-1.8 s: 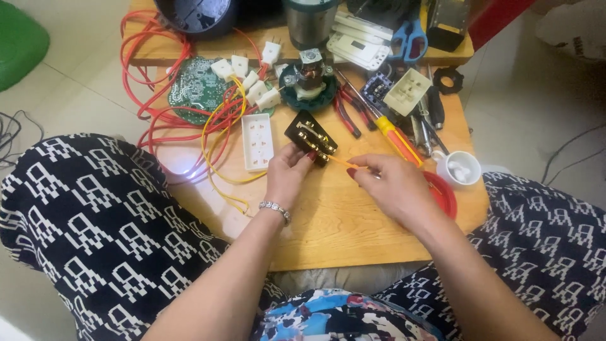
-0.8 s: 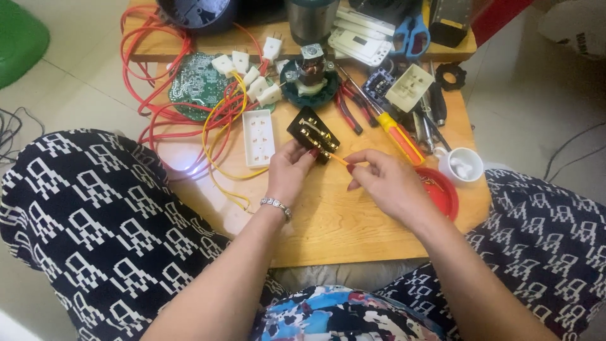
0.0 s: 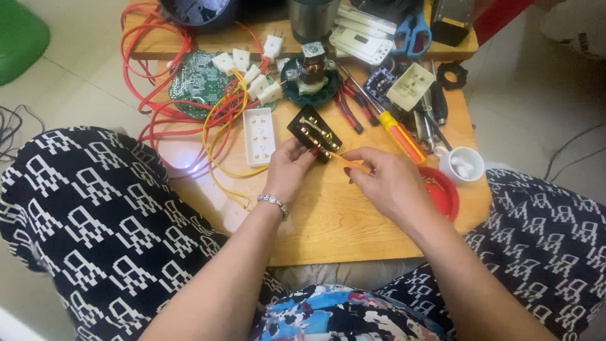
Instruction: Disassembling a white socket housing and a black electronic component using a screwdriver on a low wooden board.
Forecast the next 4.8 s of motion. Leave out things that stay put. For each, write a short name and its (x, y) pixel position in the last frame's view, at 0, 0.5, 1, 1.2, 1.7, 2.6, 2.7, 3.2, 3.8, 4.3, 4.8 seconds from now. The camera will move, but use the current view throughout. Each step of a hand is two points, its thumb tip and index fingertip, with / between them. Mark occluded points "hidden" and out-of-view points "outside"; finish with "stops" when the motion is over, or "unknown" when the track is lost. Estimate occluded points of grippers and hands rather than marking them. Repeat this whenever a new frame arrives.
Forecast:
right hand: (354, 173)/(343, 160) (354, 170)/(343, 161) (351, 164)/(344, 166) (351, 165)/(345, 169) (349, 176)/(341, 155) (355, 176)/(343, 158) (354, 173)/(342, 157) (353, 174)/(336, 159) (354, 171)/(343, 159) (352, 163)/(347, 147) (356, 167)/(350, 138)

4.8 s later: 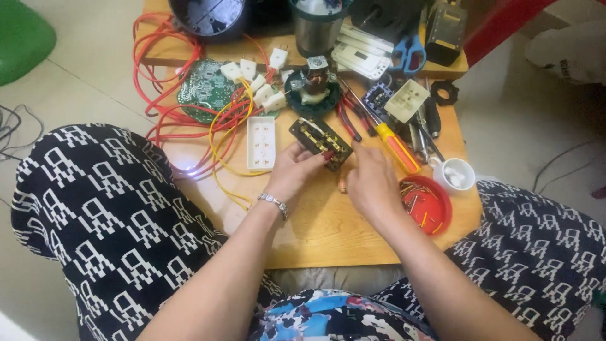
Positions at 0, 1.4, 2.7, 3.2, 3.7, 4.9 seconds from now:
black socket base with brass contacts: (320, 142) (336, 166) (321, 157) (328, 160) stops
white three-outlet socket cover: (261, 143) (267, 144) (350, 149) (333, 157) stops
left hand: (335, 155)/(322, 143) (323, 165)/(319, 152) (315, 132)/(324, 143) (305, 125)/(325, 142) (340, 158)/(330, 146) (341, 158)/(334, 149)
right hand: (357, 173)/(352, 146) (260, 174)/(267, 164) (361, 168)/(359, 151) (351, 171)/(351, 148) (350, 172)/(353, 150) (339, 172)/(352, 138)

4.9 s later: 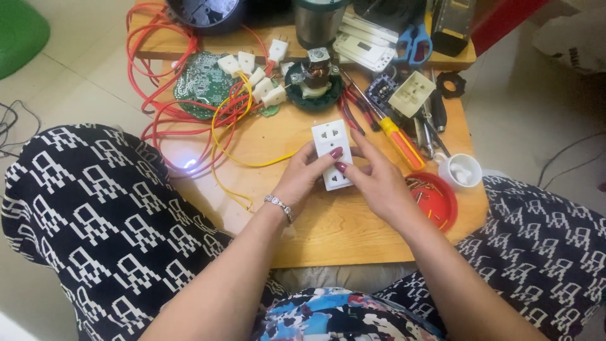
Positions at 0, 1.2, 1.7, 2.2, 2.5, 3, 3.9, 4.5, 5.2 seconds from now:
black socket base with brass contacts: (332, 156) (329, 148) (308, 141) (312, 145) (306, 139) (321, 147) stops
white three-outlet socket cover: (334, 154) (331, 145) (310, 138) (314, 142) (310, 138) (323, 145) stops
red round dish of small parts: (427, 203) (427, 203) (416, 202) (371, 164) stops
left hand: (342, 153)/(335, 143) (345, 150)/(331, 140) (321, 143)/(298, 130) (326, 148)/(307, 136) (324, 149)/(300, 130) (336, 151)/(314, 130) (337, 148)/(312, 131) stops
right hand: (340, 167)/(354, 131) (347, 168)/(356, 150) (399, 188)/(398, 197) (388, 159)/(379, 142) (395, 167)/(388, 160) (393, 176)/(382, 168) (390, 171)/(392, 168) stops

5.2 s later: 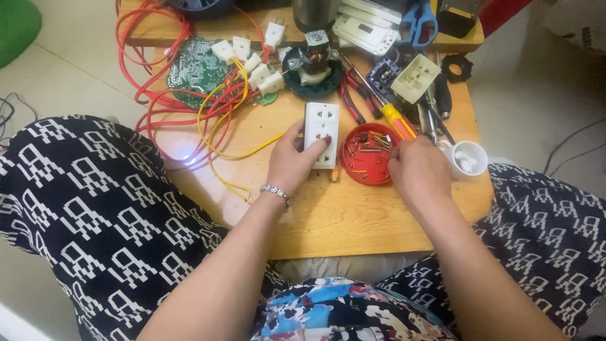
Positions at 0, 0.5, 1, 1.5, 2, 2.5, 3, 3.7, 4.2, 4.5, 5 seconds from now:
white three-outlet socket cover: (321, 135) (322, 136) (320, 133) (324, 135) (323, 135) (321, 134) (315, 127) (307, 116) (312, 123) stops
left hand: (333, 140)/(308, 124) (335, 141)/(310, 123) (331, 143)/(316, 128) (333, 146)/(318, 127) (334, 146)/(319, 127) (331, 141)/(312, 123) (323, 133)/(304, 118) (316, 117)/(300, 116) (319, 126)/(305, 122) stops
right hand: (394, 161)/(393, 161) (375, 146)/(376, 144) (346, 145)/(343, 139) (335, 141)/(334, 141) (334, 138)/(335, 142) (336, 133)/(340, 135) (383, 139)/(382, 139) (399, 163)/(401, 162) (401, 165)/(401, 168) (410, 158)/(404, 155) (395, 156)/(395, 154)

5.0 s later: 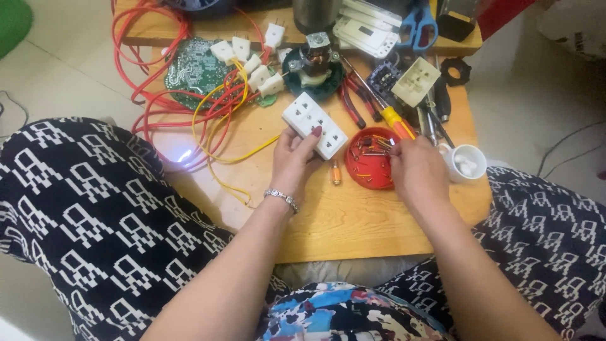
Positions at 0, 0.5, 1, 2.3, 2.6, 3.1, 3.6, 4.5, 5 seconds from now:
white three-outlet socket cover: (315, 126) (311, 127) (307, 126) (317, 128) (320, 129) (319, 129) (308, 125) (295, 120) (298, 119)
small orange tester screwdriver: (335, 170) (335, 170) (335, 170) (335, 170) (335, 170) (335, 170) (335, 170) (332, 144) (352, 138)
left hand: (321, 130)/(307, 126) (318, 132)/(304, 128) (316, 130)/(299, 126) (327, 134)/(309, 124) (326, 135)/(312, 127) (326, 130)/(306, 120) (321, 126)/(295, 118) (310, 120)/(278, 111) (317, 123)/(289, 109)
right hand: (394, 159)/(394, 157) (402, 145)/(393, 139) (356, 141)/(350, 129) (334, 142)/(343, 124) (331, 138)/(340, 122) (327, 141)/(336, 123) (338, 132)/(337, 121) (330, 175)/(338, 152) (357, 157)/(358, 148)

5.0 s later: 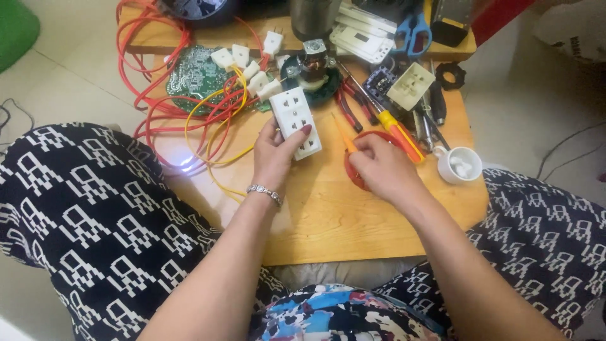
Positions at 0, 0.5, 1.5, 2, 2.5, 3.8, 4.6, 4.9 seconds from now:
white three-outlet socket cover: (295, 123) (305, 129) (307, 128) (309, 128) (309, 129) (310, 128) (311, 133) (311, 133)
small orange tester screwdriver: (347, 140) (343, 145) (341, 147) (346, 150) (348, 156) (345, 149) (346, 159) (351, 160)
left hand: (314, 126)/(287, 113) (318, 140)/(295, 113) (316, 141)/(296, 118) (314, 143)/(298, 116) (314, 147)/(301, 118) (318, 146)/(301, 128) (314, 150)/(301, 130) (313, 150)/(302, 130)
right hand: (354, 159)/(355, 151) (359, 166)/(354, 159) (358, 165)/(352, 159) (356, 168)/(357, 156) (359, 164)/(349, 178) (357, 169)/(350, 171) (354, 173)/(349, 177) (351, 173)/(355, 166)

